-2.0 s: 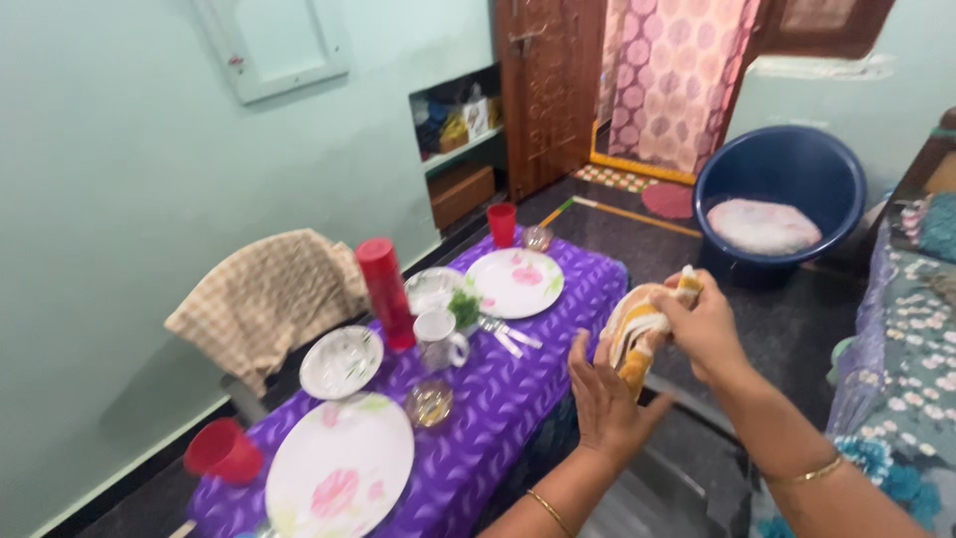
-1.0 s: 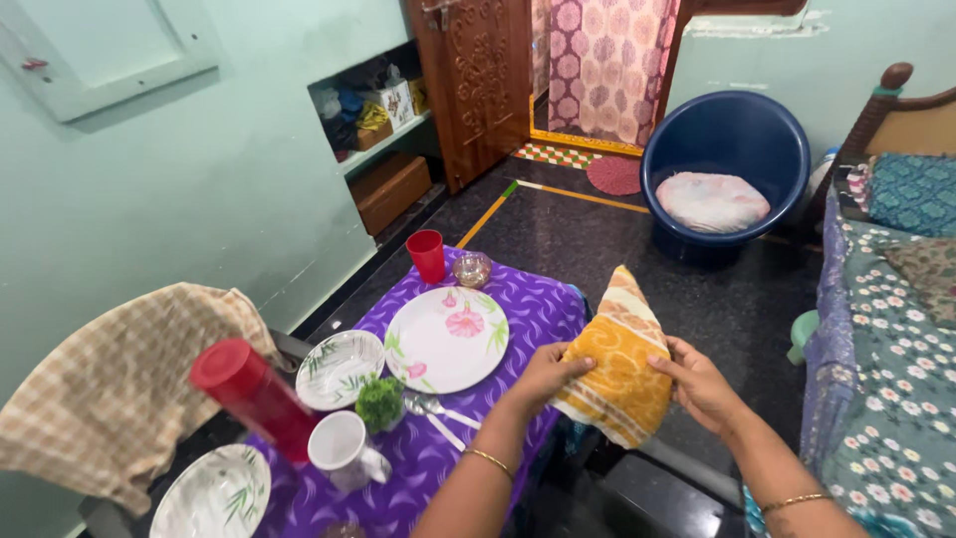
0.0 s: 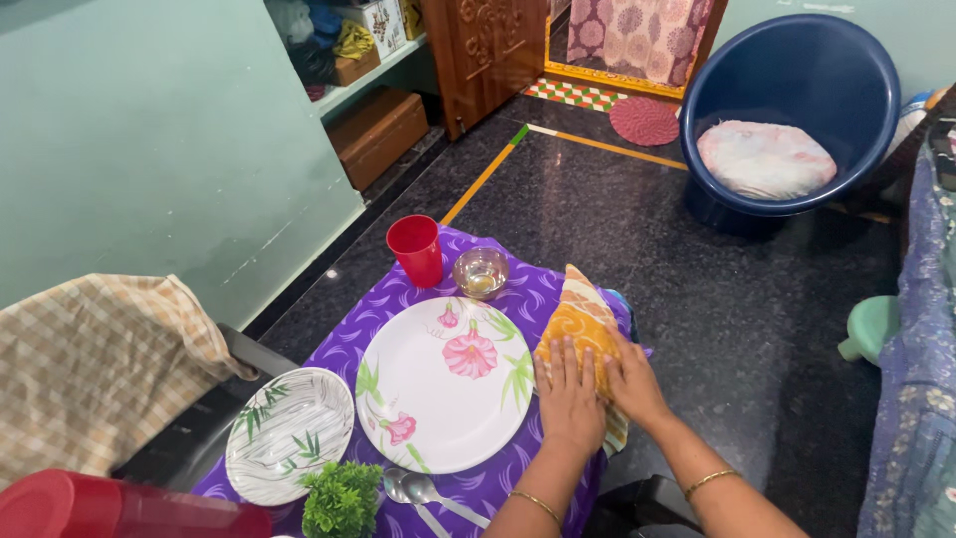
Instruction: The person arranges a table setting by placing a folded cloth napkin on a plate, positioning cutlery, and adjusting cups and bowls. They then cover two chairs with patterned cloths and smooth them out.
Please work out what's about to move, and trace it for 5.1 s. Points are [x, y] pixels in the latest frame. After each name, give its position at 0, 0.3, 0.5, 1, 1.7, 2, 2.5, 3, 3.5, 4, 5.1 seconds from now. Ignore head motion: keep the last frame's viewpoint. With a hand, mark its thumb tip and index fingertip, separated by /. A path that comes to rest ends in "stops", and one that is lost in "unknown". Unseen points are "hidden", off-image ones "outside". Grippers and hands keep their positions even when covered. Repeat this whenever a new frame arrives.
orange and white striped napkin: [583, 329] [567, 306] [571, 314] [573, 314] [582, 340] stops
left hand: [599, 396]/[584, 349] [586, 367]/[576, 320] [588, 361]/[572, 320] [598, 371]/[575, 328] outside outside outside unknown
right hand: [609, 359]/[611, 326] [607, 325]/[588, 296] [595, 322]/[593, 293] [616, 343]/[623, 308] outside outside outside outside unknown

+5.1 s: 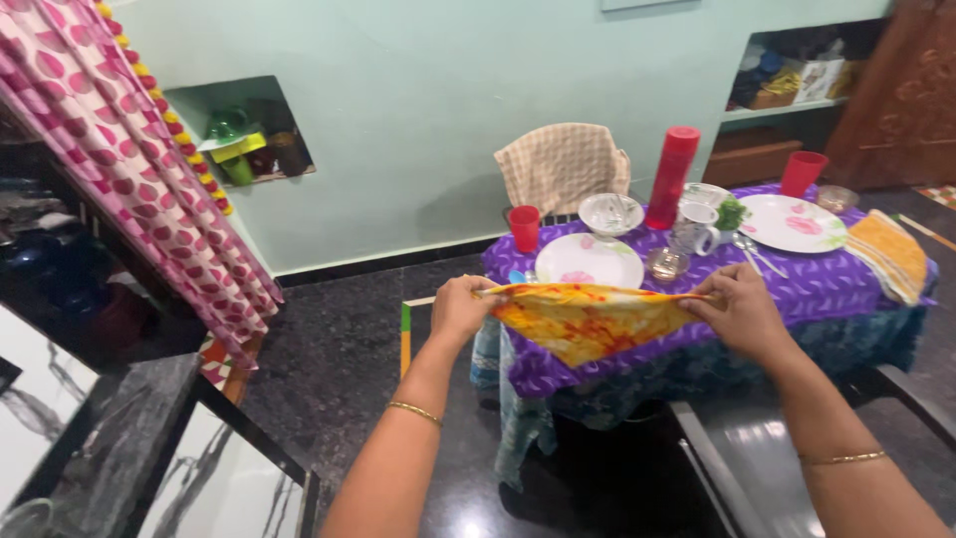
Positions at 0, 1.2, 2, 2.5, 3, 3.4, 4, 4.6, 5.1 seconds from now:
yellow and red mottled napkin: [586, 320] [526, 320] [513, 283] stops
blue plastic spoon: [517, 278] [517, 278] [517, 278] [513, 274] [512, 265] [506, 262] [506, 262] [506, 262] [498, 269]
steel spoon: [540, 303] [540, 303] [524, 277] [524, 269] [519, 261] [515, 253] stops
white plate with pink flowers: [589, 265] [589, 265] [589, 265] [589, 265] [589, 265] [580, 268] [565, 271] [590, 264] [581, 257]
left hand: [502, 302]/[492, 292] [504, 314]/[501, 311] [547, 349]/[519, 307] [544, 350]/[520, 308] [546, 347]/[520, 305] [550, 316]/[530, 289] [578, 318]/[590, 304] [595, 321]/[608, 302] [509, 293]/[501, 297]
right hand: [686, 304]/[698, 291] [607, 360]/[598, 355] [530, 306]/[534, 303] [529, 311]/[538, 306] [532, 306]/[537, 306] [591, 283]/[612, 275] [663, 284]/[678, 282] [636, 278]/[660, 259] [519, 286]/[524, 283]

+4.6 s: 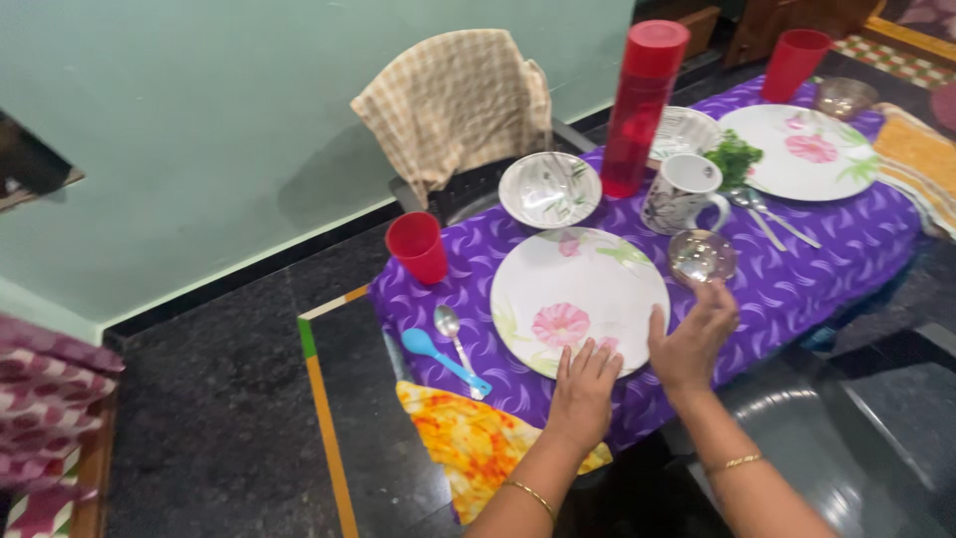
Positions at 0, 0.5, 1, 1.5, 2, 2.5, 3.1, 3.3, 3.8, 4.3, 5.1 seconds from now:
yellow and red mottled napkin: [475, 445] [475, 445] [475, 445] [475, 445] [475, 445] [475, 445] [475, 445] [475, 445] [472, 459] [480, 457] [469, 506]
blue plastic spoon: [442, 359] [428, 347] [447, 331] [458, 323] [457, 322] [451, 324] [472, 333] stops
steel spoon: [457, 344] [447, 328] [477, 314] [474, 319] [484, 316] [482, 318] [487, 327] [497, 341] stops
left hand: [602, 391]/[617, 356] [452, 358]/[440, 363] [474, 355]/[458, 358] [483, 342]/[476, 351] [484, 347]/[473, 353] [479, 352]/[462, 343] [458, 349]/[447, 339] [451, 379]/[448, 365] [446, 389]/[441, 378] [490, 425]/[460, 381] [620, 472]/[627, 396]
right hand: [654, 309]/[695, 279] [466, 350]/[473, 339] [489, 342]/[492, 335] [487, 347]/[490, 337] [494, 345]/[497, 338] [486, 349]/[487, 343] [486, 375]/[487, 365] [502, 387]/[509, 380] [537, 415]/[544, 405] [511, 454]/[521, 404] [651, 421]/[687, 368]

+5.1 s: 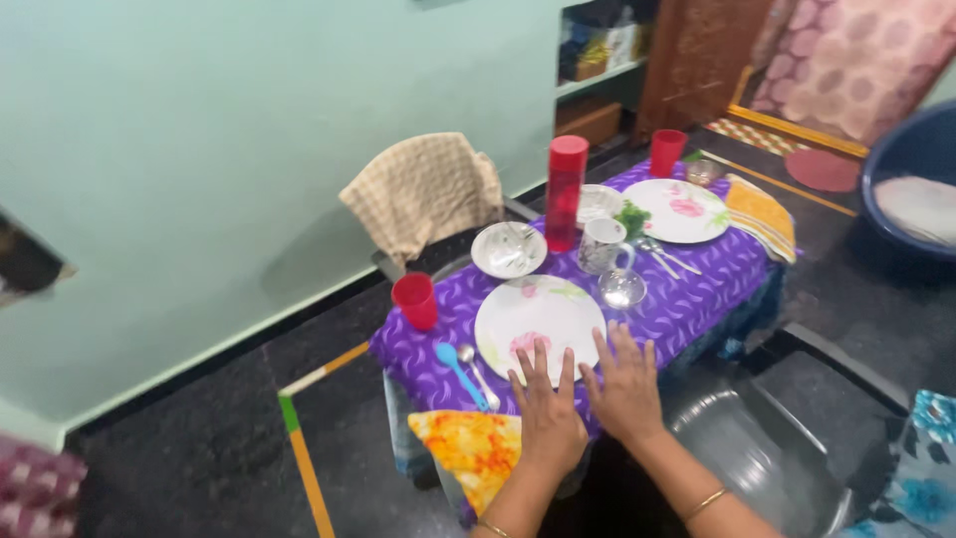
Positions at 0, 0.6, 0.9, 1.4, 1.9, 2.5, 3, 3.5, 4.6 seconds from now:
white plate with pink flowers: [675, 209] [675, 209] [675, 209] [675, 209] [675, 209] [675, 209] [675, 209] [675, 209] [673, 233]
steel spoon: [672, 257] [672, 257] [672, 257] [672, 257] [672, 257] [657, 258] [651, 257] [651, 258] [666, 266]
steel spoon: [660, 262] [660, 262] [660, 262] [660, 262] [660, 262] [647, 261] [641, 266] [635, 267] [654, 275]
left hand: [571, 412]/[567, 356] [693, 322]/[691, 278] [722, 285]/[716, 249] [700, 261]/[701, 239] [698, 266]/[697, 242] [670, 288]/[654, 271] [664, 296]/[656, 285] [660, 292]/[649, 274] [688, 274]/[684, 253]
right hand: [586, 374]/[601, 336] [711, 289]/[735, 260] [745, 254]/[770, 230] [740, 233]/[752, 215] [727, 233]/[736, 217] [674, 270]/[674, 265] [666, 273]/[660, 263] [668, 270]/[659, 260] [712, 253]/[727, 252]

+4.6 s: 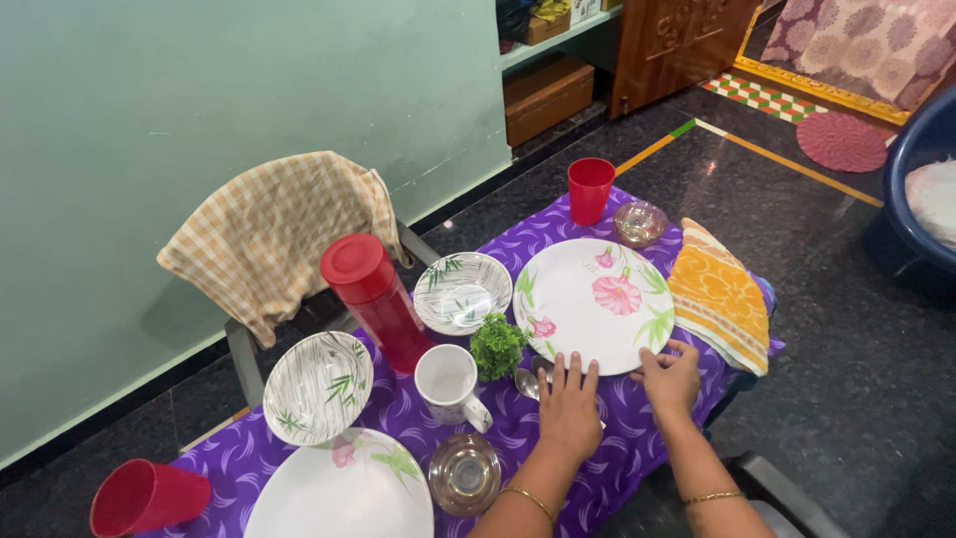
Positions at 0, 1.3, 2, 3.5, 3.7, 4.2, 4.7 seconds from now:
white plate with pink flowers: [593, 305] [596, 329] stops
grey plastic armchair: [769, 505] [769, 505] [769, 505] [769, 505] [769, 505] outside outside
left hand: [594, 401]/[593, 361] [520, 506]/[507, 429] outside outside outside outside unknown
right hand: [643, 349]/[667, 343] [529, 458]/[554, 401] outside unknown

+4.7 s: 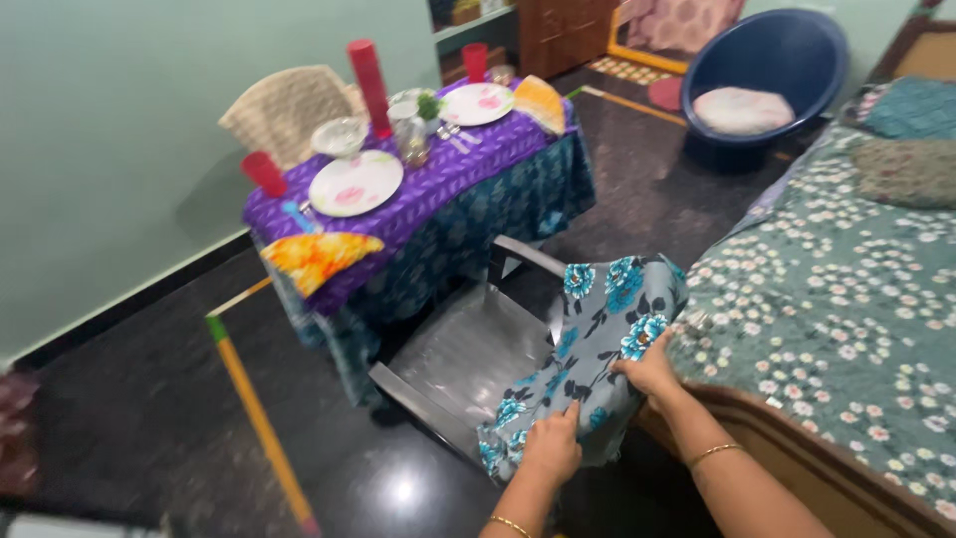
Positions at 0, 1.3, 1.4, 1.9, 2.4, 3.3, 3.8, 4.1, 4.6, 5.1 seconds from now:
grey plastic armchair: [478, 359] outside outside stops
grey cloth with blue flowers: [595, 359] outside outside outside hidden hidden hidden hidden hidden hidden
left hand: [570, 444]/[574, 401] outside outside outside outside unknown
right hand: [611, 366]/[674, 329] outside outside outside outside outside unknown

